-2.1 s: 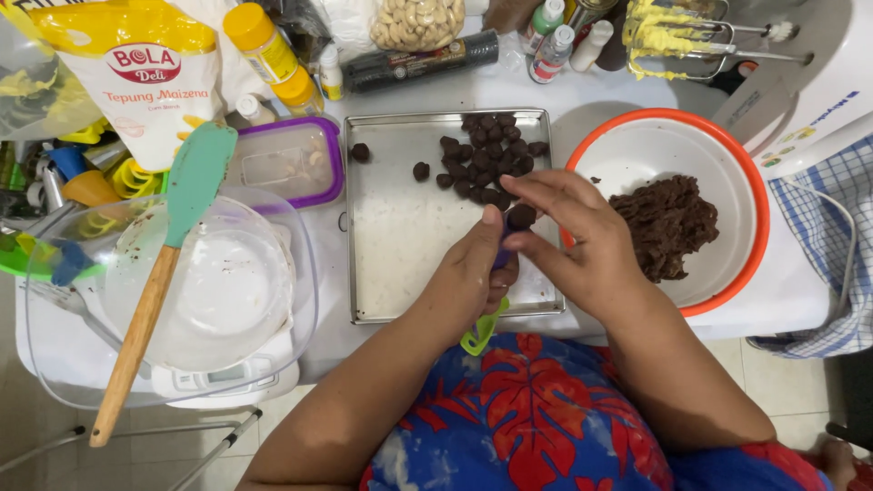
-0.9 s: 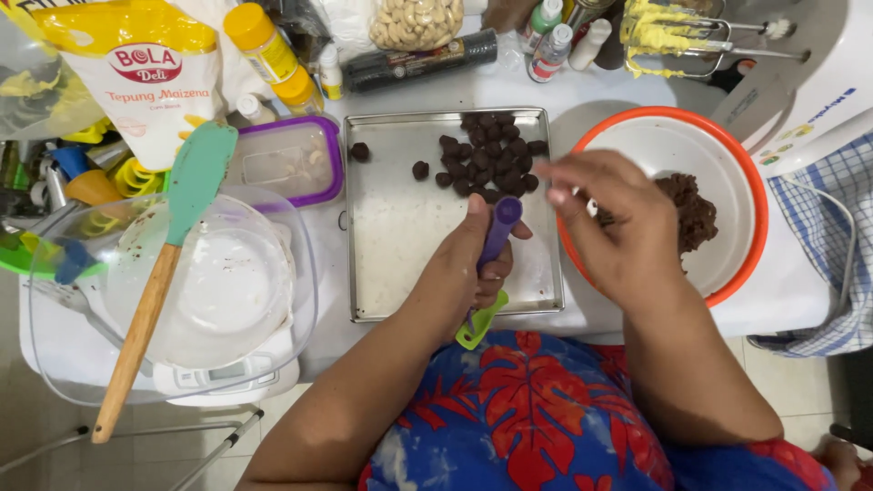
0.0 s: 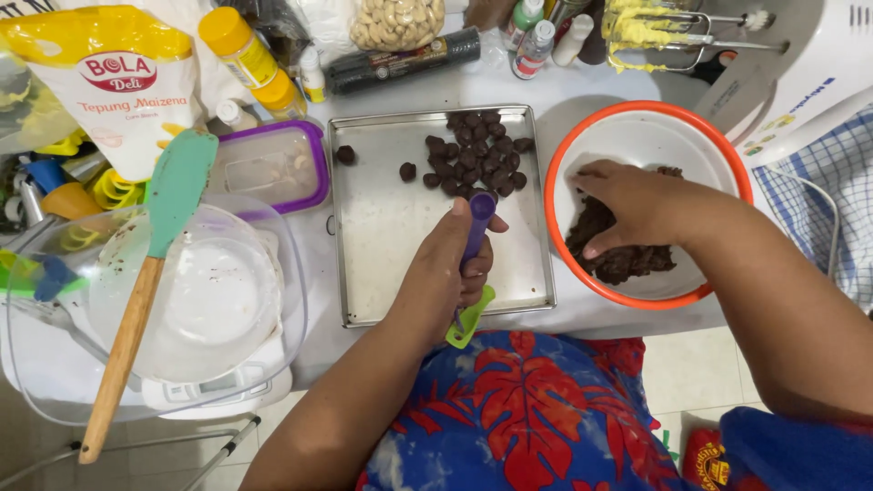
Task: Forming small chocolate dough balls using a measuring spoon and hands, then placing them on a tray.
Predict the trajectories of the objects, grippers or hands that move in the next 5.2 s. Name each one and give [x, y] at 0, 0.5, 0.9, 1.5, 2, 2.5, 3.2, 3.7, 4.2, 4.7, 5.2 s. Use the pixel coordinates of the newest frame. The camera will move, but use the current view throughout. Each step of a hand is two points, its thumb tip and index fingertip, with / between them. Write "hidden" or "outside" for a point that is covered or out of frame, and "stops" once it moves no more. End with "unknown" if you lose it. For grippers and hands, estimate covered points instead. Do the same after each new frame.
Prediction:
colorful measuring spoon set: [471, 254] [471, 256] [472, 257] [475, 258] [486, 259] [491, 258] [484, 281] [488, 258] [485, 255] [489, 256] [490, 264]
small chocolate dough ball: hidden hidden [578, 180] [577, 184] [576, 188] [504, 217] stops
left hand: [457, 199]/[503, 229] [463, 200]/[504, 229] [465, 200]/[506, 230] [467, 203]/[506, 230] [483, 203]/[518, 235] [487, 207]/[503, 245] [498, 208]/[515, 231] [474, 199]/[527, 231] [478, 202]/[510, 226] [485, 207]/[512, 228] [493, 210]/[520, 229]
right hand: [579, 256]/[574, 184] [567, 223]/[572, 215] [584, 194]/[573, 172] [573, 199]/[570, 194] [593, 193]/[571, 176] [509, 220]/[503, 207] [522, 205]/[521, 193] [541, 217]/[540, 177] [516, 210]/[499, 191] [541, 189]/[521, 191] [524, 211]/[524, 202]

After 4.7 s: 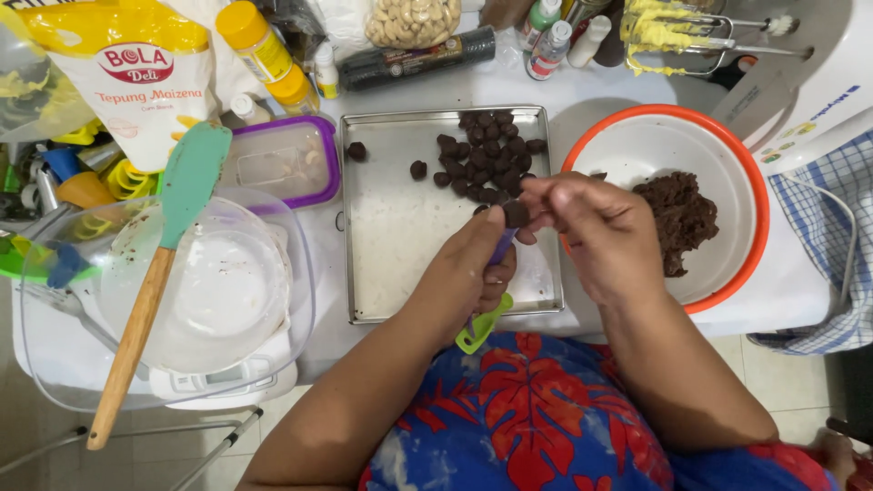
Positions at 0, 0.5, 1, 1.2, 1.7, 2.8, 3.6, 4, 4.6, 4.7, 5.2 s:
colorful measuring spoon set: [498, 256] [499, 265] [500, 259] [503, 261] [498, 259] [501, 259] [497, 260] [500, 261] [492, 262] [479, 262] [411, 247]
left hand: [496, 207]/[522, 229] [504, 210]/[531, 230] [503, 208]/[532, 246] [503, 210]/[521, 249] [500, 209]/[528, 239] [491, 205]/[527, 255] [486, 200]/[533, 247] [489, 215]/[523, 257] [479, 212]/[511, 258] [464, 198]/[521, 239] [375, 177]/[440, 195]
right hand: [554, 190]/[533, 192] [536, 212]/[536, 203] [637, 193]/[597, 181] [533, 231]/[541, 197] [579, 197]/[578, 185] [509, 227]/[514, 208] [632, 192]/[642, 148] [512, 223]/[512, 211] [503, 229]/[493, 195] [530, 188]/[517, 165] [540, 141]/[519, 99]

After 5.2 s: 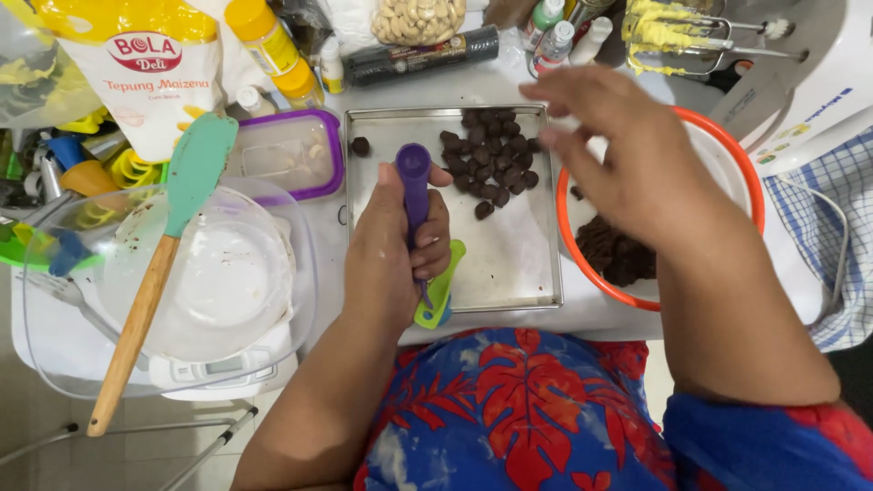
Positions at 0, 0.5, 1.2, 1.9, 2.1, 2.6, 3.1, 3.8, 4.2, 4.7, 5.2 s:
colorful measuring spoon set: [420, 232] [494, 242] [755, 146] [732, 223] stops
white dough bowl with orange rim: [660, 207] [660, 207] [660, 207] [660, 207] [660, 207] [670, 214] [694, 234] [702, 242] stops
square metal tray: [453, 209] [453, 209] [453, 209] [450, 204] [452, 205] [459, 214] [482, 221] stops
small chocolate dough ball: [360, 146] [360, 146] [360, 146] [360, 146] [360, 146] [360, 146] [360, 146] [395, 164] [413, 173] [457, 193] [465, 174]
left hand: [384, 164]/[447, 184] [447, 162]/[482, 160] [422, 197]/[430, 188] [481, 306]/[476, 311] [481, 307]/[476, 312] [493, 320]/[487, 325] [520, 328]/[519, 330] [395, 198]/[404, 153] [414, 168]/[412, 161] [463, 167]/[455, 160] [450, 159]/[444, 148]
right hand: [546, 133]/[526, 91] [517, 289]/[506, 271] [731, 175]/[732, 139] [739, 171]/[747, 151] [772, 203]/[786, 185] [749, 244]/[771, 214] [779, 264]/[797, 234] [509, 248]/[497, 234] [499, 224]/[487, 205] [454, 191]/[450, 157] [464, 195]/[461, 152]

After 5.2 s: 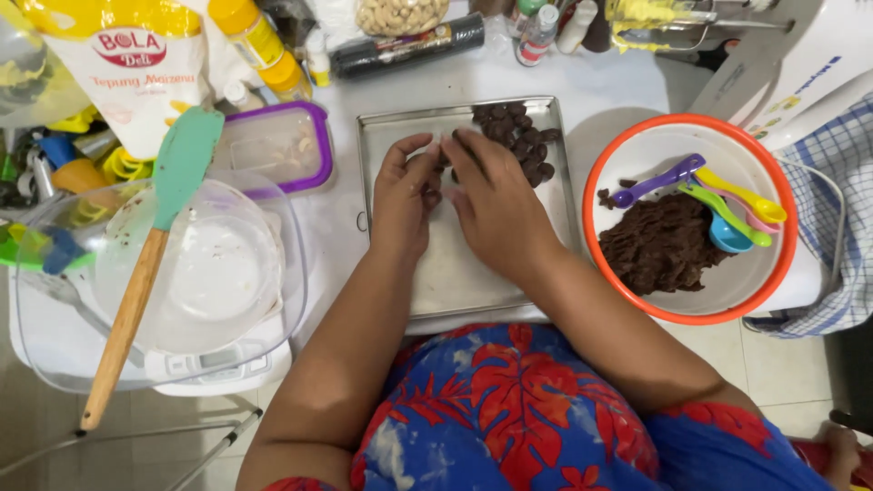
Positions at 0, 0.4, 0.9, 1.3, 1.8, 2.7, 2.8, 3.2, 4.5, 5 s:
white dough bowl with orange rim: [690, 218] [695, 218] [746, 248] [790, 240] stops
square metal tray: [468, 207] [468, 207] [468, 207] [468, 207] [471, 206] [487, 178] stops
small chocolate dough ball: [442, 157] [466, 149] [471, 151] [483, 149] [437, 137] [457, 90] [452, 84] hidden hidden hidden
left hand: [435, 149]/[430, 139] [434, 148]/[427, 143] [433, 154]/[428, 145] [435, 153]/[430, 145] [414, 138]/[408, 131] [465, 102]/[467, 97] [463, 103]/[465, 98] [393, 89]/[464, 73] [348, 96]/[417, 57] [359, 101]/[425, 64]
right hand: [450, 183]/[444, 140] [581, 235]/[591, 179] [659, 284]/[653, 236] [710, 284]/[694, 242] [583, 229]/[595, 192] [465, 117]/[462, 82] [464, 113]/[460, 89] [445, 153]/[420, 131] [437, 181]/[425, 130] [414, 214]/[386, 174]

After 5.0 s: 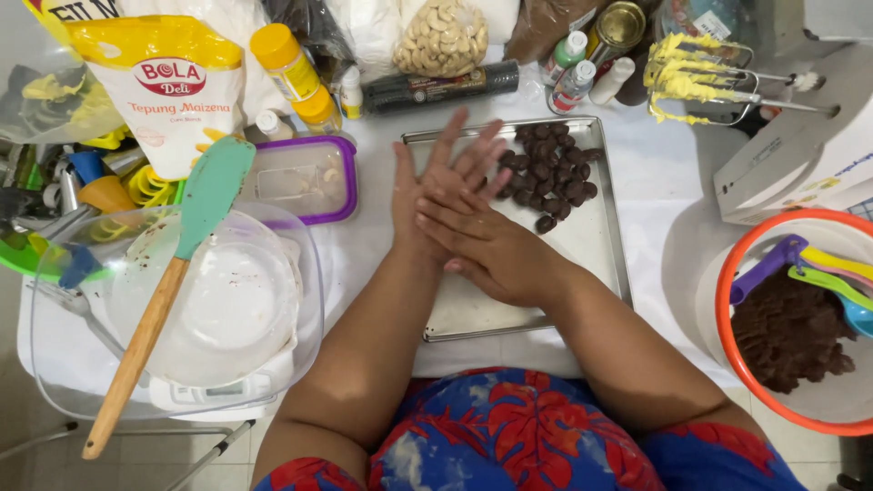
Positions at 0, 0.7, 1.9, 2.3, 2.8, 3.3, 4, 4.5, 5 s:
left hand: [393, 142]/[461, 111] [384, 141]/[457, 106] [379, 141]/[449, 98] [390, 139]/[468, 104] [401, 143]/[478, 113] [371, 142]/[445, 98] [379, 144]/[447, 99] [419, 144]/[489, 117] [404, 145]/[476, 112]
right hand: [440, 264]/[415, 221] [451, 256]/[431, 211] [447, 266]/[421, 221] [529, 186]/[503, 146] [464, 223]/[458, 166] [448, 270]/[429, 221] [455, 253]/[447, 213] [445, 273]/[424, 226] [465, 236]/[457, 181]

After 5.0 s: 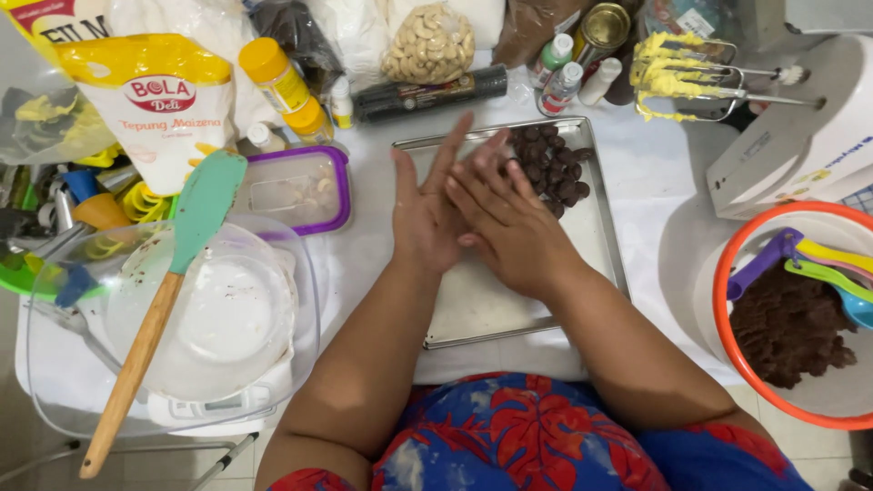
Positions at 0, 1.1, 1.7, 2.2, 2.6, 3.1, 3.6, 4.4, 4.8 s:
left hand: [393, 152]/[464, 117] [404, 152]/[484, 124] [369, 151]/[433, 106] [394, 156]/[476, 120] [404, 155]/[485, 125] [371, 154]/[448, 110] [362, 152]/[429, 108] stops
right hand: [457, 241]/[447, 186] [446, 250]/[438, 191] [450, 280]/[424, 239] [423, 277]/[416, 232] [434, 266]/[423, 219] [458, 237]/[448, 185] [445, 281]/[421, 236] [445, 267]/[432, 226] [445, 275]/[423, 235]

